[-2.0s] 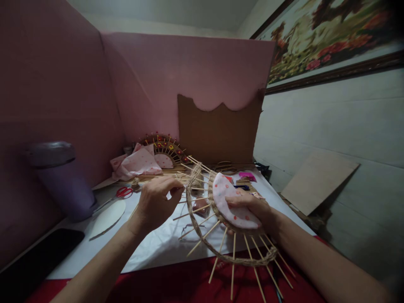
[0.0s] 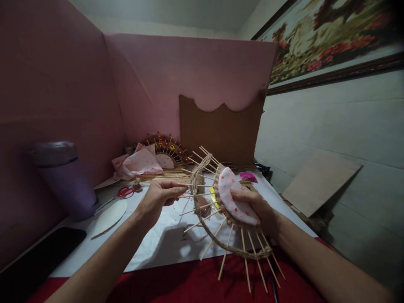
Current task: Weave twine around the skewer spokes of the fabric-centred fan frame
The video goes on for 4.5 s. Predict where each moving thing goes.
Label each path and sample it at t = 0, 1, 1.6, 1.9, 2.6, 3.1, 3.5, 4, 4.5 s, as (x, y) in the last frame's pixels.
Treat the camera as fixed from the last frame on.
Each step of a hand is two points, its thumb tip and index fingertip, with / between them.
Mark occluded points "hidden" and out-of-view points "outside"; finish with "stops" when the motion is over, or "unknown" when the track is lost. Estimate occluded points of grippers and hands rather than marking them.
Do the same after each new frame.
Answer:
fabric-centred skewer fan frame: (227, 210) (228, 209) (227, 207) (228, 206) (228, 204) (229, 204) (230, 202) stops
left hand: (187, 189)/(185, 192) (190, 190)/(194, 197) (184, 190)/(188, 189) (185, 189)/(189, 190) (191, 192)/(195, 192) (181, 176)/(193, 191) (181, 179)/(198, 194) (194, 184)/(193, 207) (194, 199)/(200, 203)
right hand: (230, 192)/(224, 199) (229, 191)/(223, 195) (228, 191)/(224, 196) (229, 188)/(226, 195) (232, 185)/(227, 192) (234, 185)/(226, 193) (233, 183)/(228, 189) (231, 183)/(229, 188) (232, 183)/(231, 186)

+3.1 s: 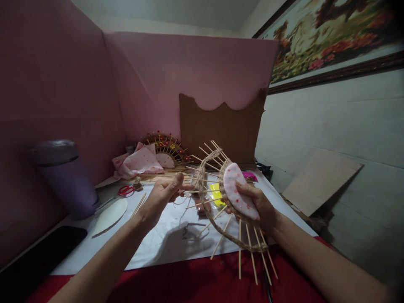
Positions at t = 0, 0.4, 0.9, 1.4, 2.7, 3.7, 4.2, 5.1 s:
fabric-centred skewer fan frame: (229, 203) (230, 201) (228, 200) (228, 199) (229, 198) (231, 199) (233, 193) (232, 194)
left hand: (181, 175)/(194, 190) (182, 178)/(199, 193) (194, 183)/(194, 206) (194, 198)/(201, 202) (203, 202)/(203, 191) (206, 204)/(210, 206) (202, 205)/(213, 204) (205, 206)/(213, 210)
right hand: (234, 184)/(227, 192) (233, 182)/(228, 188) (231, 183)/(229, 187) (232, 182)/(232, 186) (234, 181)/(230, 184) (236, 181)/(231, 183) (240, 176)/(233, 178) (239, 177)/(233, 181)

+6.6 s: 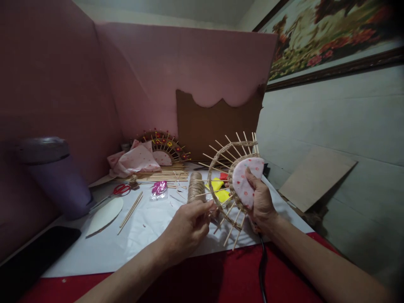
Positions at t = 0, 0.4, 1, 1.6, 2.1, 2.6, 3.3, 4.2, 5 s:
right hand: (244, 171)/(238, 174) (244, 172)/(237, 174) (241, 173)/(235, 174) (241, 173)/(232, 175) (245, 172)/(235, 175) (245, 172)/(233, 177) (246, 173)/(236, 178) (253, 170)/(242, 172) (254, 169)/(243, 171)

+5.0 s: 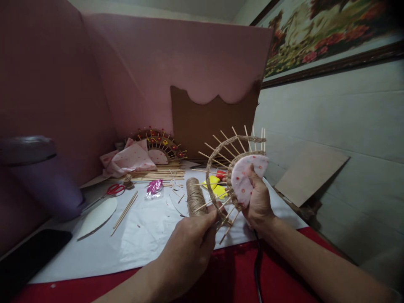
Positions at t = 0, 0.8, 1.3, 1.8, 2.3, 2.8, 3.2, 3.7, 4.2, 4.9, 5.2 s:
spool of jute twine: (196, 200) (196, 200) (198, 205) (201, 207) (203, 210) stops
left hand: (215, 225)/(224, 231) (212, 229)/(229, 220) (226, 236)/(236, 223) (222, 235)/(239, 231) (228, 240)/(236, 248) (223, 244)/(239, 240) (226, 246)/(238, 250) (228, 245)/(234, 256) (224, 244)/(232, 251) (220, 239)/(236, 241) (220, 239)/(233, 242)
right hand: (250, 166)/(239, 169) (253, 165)/(242, 167) (247, 169)/(236, 172) (250, 167)/(239, 170) (261, 162)/(246, 167) (258, 163)/(244, 166) (263, 163)/(248, 165) (264, 163)/(249, 165) (260, 163)/(246, 163) (260, 162)/(242, 165) (258, 163)/(241, 166)

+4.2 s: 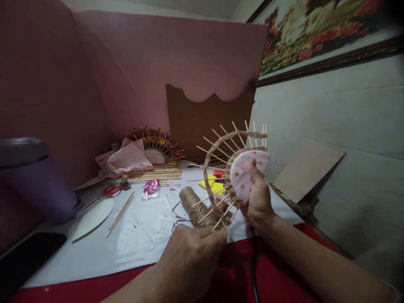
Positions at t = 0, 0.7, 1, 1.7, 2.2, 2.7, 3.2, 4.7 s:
fabric-centred skewer fan frame: (234, 175) (233, 176) (233, 176) (231, 178) (229, 180) (227, 180) (226, 180) (229, 173)
left hand: (219, 242)/(227, 249) (216, 238)/(232, 239) (215, 238)/(228, 240) (217, 239)/(230, 242) (218, 243)/(230, 247) (218, 243)/(230, 248) (217, 241)/(230, 246) (204, 230)/(221, 233)
right hand: (255, 161)/(241, 162) (254, 160)/(237, 163) (253, 161)/(236, 164) (251, 162)/(234, 168) (245, 163)/(230, 170) (241, 165)/(228, 170) (239, 164)/(226, 168) (230, 169)/(228, 170)

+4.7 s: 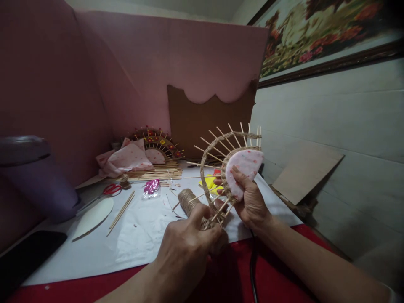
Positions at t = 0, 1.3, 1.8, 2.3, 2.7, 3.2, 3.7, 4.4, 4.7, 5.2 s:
fabric-centred skewer fan frame: (229, 173) (232, 177) (231, 177) (229, 177) (230, 177) (232, 177) (233, 175) (221, 180) (225, 180) (233, 163)
left hand: (204, 229)/(221, 233) (210, 238)/(226, 220) (206, 233)/(225, 219) (208, 227)/(222, 214) (209, 210)/(209, 222) (212, 213)/(210, 225) (206, 220)/(209, 227) (200, 213)/(205, 220) (196, 211)/(201, 216) (196, 208)/(199, 213)
right hand: (231, 169)/(229, 170) (236, 168)/(231, 170) (236, 169)/(230, 172) (233, 170)/(229, 172) (234, 169)/(230, 171) (237, 167)/(234, 171) (236, 167)/(234, 169) (226, 173)/(220, 178) (230, 171)/(225, 175) (238, 157)/(233, 161)

